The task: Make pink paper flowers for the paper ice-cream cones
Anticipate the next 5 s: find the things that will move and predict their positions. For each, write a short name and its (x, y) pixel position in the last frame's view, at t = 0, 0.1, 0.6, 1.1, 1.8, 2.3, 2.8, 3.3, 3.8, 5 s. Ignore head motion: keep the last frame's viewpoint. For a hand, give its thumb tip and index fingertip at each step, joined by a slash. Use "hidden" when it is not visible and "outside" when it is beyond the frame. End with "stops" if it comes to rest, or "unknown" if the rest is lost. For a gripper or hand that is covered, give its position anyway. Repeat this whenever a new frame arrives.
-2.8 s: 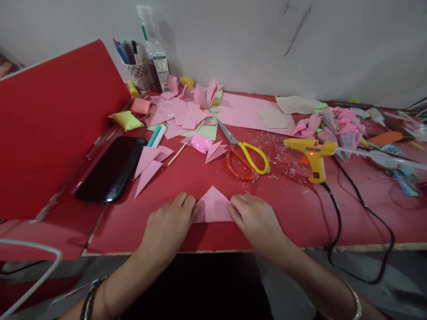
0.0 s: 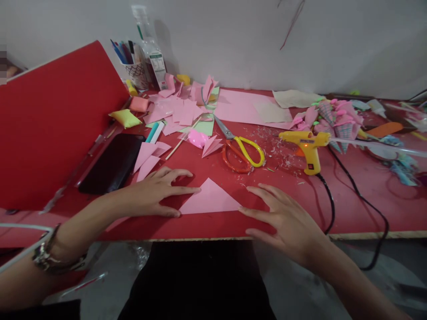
pink paper square folded into a triangle: (209, 199) (210, 199) (209, 198) (214, 188) (214, 166) (203, 185) (213, 187) (217, 199) (215, 188) (206, 148)
left hand: (180, 212)/(200, 192) (180, 211)/(199, 191) (181, 212)/(199, 176) (201, 204)/(211, 177) (204, 162)/(197, 170) (175, 159)/(170, 173) (189, 177)/(175, 183) (202, 186)/(177, 212) (193, 176)/(173, 196) (208, 161)/(214, 160)
right hand: (245, 230)/(238, 211) (249, 229)/(241, 210) (230, 210)/(224, 199) (227, 187)/(215, 172) (215, 169)/(221, 179) (234, 170)/(245, 187) (240, 170)/(246, 184) (229, 179)/(227, 188) (235, 169)/(231, 170) (216, 148)/(215, 159)

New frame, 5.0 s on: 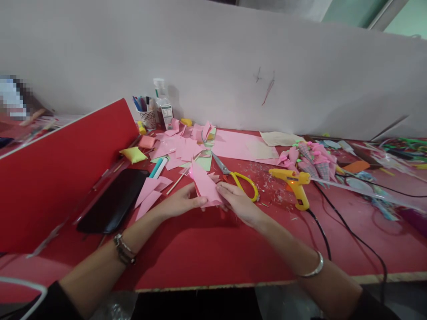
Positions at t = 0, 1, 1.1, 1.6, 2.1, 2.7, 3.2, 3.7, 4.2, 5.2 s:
pink paper square folded into a triangle: (206, 187) (211, 179) (210, 182) (211, 177) (209, 176) (213, 175) (215, 177) (214, 188) (213, 194) (207, 191)
left hand: (208, 199)/(213, 198) (199, 183)/(191, 192) (199, 182)/(189, 191) (193, 175)/(189, 189) (206, 184)/(201, 197) (211, 187)/(210, 196) (211, 187)/(208, 198) (211, 198)/(215, 197) (217, 203)/(225, 202) (209, 191)/(203, 204)
right hand: (215, 187)/(214, 196) (230, 184)/(223, 165) (231, 186)/(217, 176) (228, 181)/(231, 189) (223, 184)/(227, 189) (220, 187)/(219, 193) (219, 187)/(221, 193) (215, 197)/(215, 194) (212, 204)/(208, 201) (218, 194)/(218, 204)

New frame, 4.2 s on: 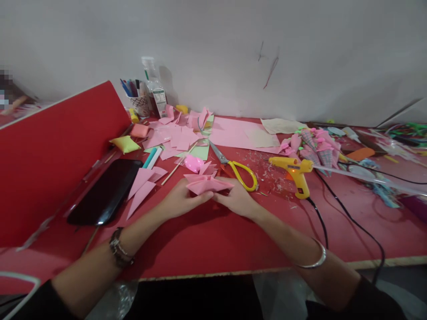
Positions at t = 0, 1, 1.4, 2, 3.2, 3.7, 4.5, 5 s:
pink paper square folded into a triangle: (208, 184) (202, 181) (199, 180) (201, 185) (199, 186) (203, 169) (217, 182) (211, 181)
left hand: (212, 193)/(221, 192) (204, 181)/(198, 195) (202, 176)/(192, 197) (204, 178)/(196, 194) (191, 165)/(189, 179) (204, 177)/(199, 187) (208, 188)/(211, 173) (202, 179)/(207, 178)
right hand: (207, 194)/(203, 191) (213, 183)/(213, 194) (215, 182)/(219, 199) (210, 186)/(219, 201) (208, 185)/(213, 198) (214, 177)/(210, 182) (219, 175)/(216, 180) (222, 182)/(213, 182)

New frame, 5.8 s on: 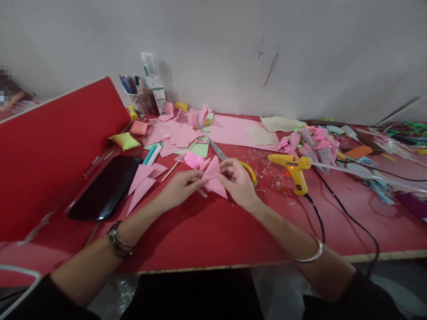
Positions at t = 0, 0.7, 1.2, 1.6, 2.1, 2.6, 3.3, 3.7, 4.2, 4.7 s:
pink paper square folded into a triangle: (213, 177) (211, 172) (210, 176) (209, 175) (204, 185) (199, 190) (207, 180) (204, 185) (204, 179) (228, 155)
left hand: (207, 181)/(207, 184) (204, 179)/(206, 188) (213, 190)/(211, 198) (209, 182)/(205, 196) (206, 178)/(198, 191) (199, 173)/(190, 185) (199, 168)/(199, 177) (208, 179)/(203, 191) (202, 172)/(193, 197) (201, 184)/(207, 172)
right hand: (217, 175)/(221, 168) (215, 179)/(213, 179) (214, 176)/(218, 174) (213, 179)/(216, 171) (204, 191)/(207, 188) (202, 195)/(209, 203) (204, 185)/(207, 198) (202, 188)/(209, 204) (203, 187)/(214, 208) (224, 165)/(216, 178)

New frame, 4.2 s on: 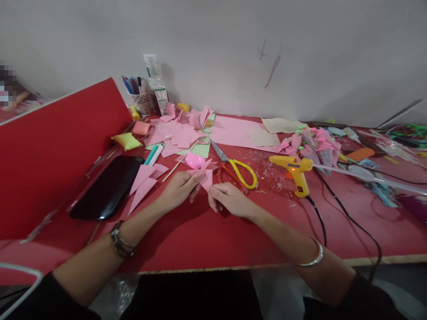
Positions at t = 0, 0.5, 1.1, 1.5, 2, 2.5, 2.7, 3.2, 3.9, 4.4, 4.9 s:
pink paper square folded into a triangle: (206, 180) (229, 157) (216, 169) (217, 166) (213, 173) (211, 177) (211, 177) (210, 174) (214, 165) (217, 161) (198, 180)
small folded pink paper triangle: (208, 164) (208, 166) (203, 164) (207, 171) (212, 160) (209, 161) (205, 158) (200, 156) (196, 162) (189, 158) (178, 160)
left hand: (203, 173)/(194, 198) (202, 185)/(208, 173) (200, 169)/(204, 177) (204, 177)/(214, 170) (204, 178)/(208, 177) (203, 178)/(207, 170) (203, 176)/(207, 166) (199, 168)/(199, 164) (196, 165)/(194, 169) (188, 165)/(186, 155) (176, 155)/(179, 168)
right hand: (204, 188)/(215, 209) (226, 166)/(218, 179) (213, 185)/(216, 199) (211, 179)/(205, 194) (212, 183)/(211, 196) (209, 186)/(204, 193) (209, 186)/(204, 193) (209, 186)/(200, 190) (214, 179)/(214, 192) (217, 175)/(212, 186) (209, 191)/(208, 202)

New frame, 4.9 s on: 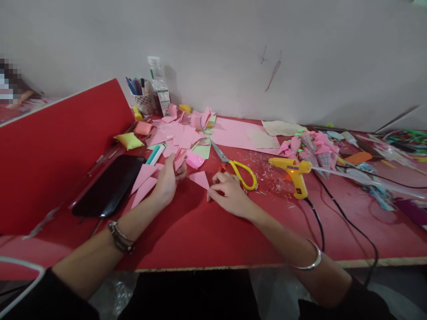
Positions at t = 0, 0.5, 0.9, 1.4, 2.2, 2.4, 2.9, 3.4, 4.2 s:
pink paper square folded into a triangle: (199, 180) (202, 200) (192, 203) (181, 186) stops
small folded pink paper triangle: (180, 160) (187, 160) (185, 158) (204, 213) (202, 218) (203, 218) (203, 220) (204, 217) (204, 214)
thin wooden stick: (194, 146) (194, 146) (194, 146) (194, 146) (194, 146) (163, 181) (173, 184) (175, 161) (231, 219)
left hand: (178, 155)/(181, 168) (185, 158)/(187, 170) (182, 154)/(185, 165) (197, 212)/(201, 209) (190, 229)/(204, 226) (191, 227)/(204, 225) (190, 229)/(202, 226) (193, 225)/(200, 211) (196, 223)/(199, 219)
right hand: (209, 191)/(209, 202) (206, 200)/(199, 194) (201, 203)/(200, 203) (219, 181)/(211, 176) (187, 173)/(181, 173) (169, 167)/(170, 170) (175, 172)/(174, 174) (191, 160)/(185, 163) (248, 221)/(249, 221)

